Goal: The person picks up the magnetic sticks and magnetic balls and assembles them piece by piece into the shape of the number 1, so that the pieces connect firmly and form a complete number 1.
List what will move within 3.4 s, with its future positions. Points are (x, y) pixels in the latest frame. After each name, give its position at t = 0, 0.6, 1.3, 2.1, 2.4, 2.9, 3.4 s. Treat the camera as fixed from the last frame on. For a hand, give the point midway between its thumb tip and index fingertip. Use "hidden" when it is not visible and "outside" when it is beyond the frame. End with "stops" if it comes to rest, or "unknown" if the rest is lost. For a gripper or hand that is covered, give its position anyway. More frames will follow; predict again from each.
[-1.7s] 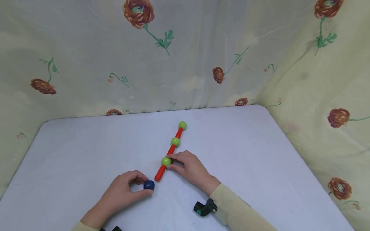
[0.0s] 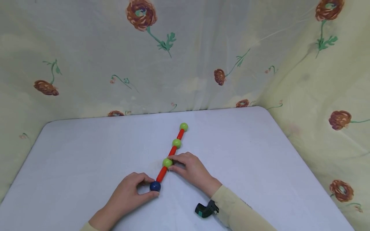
dark blue magnetic ball: (155, 187) (155, 187) (155, 189) (154, 207) stops
chain of red magnetic sticks and green balls: (172, 152) (172, 153) (170, 153) (156, 164) stops
left hand: (163, 184) (163, 184) (163, 186) (161, 203) stops
right hand: (173, 161) (181, 148) (179, 142) (163, 150) stops

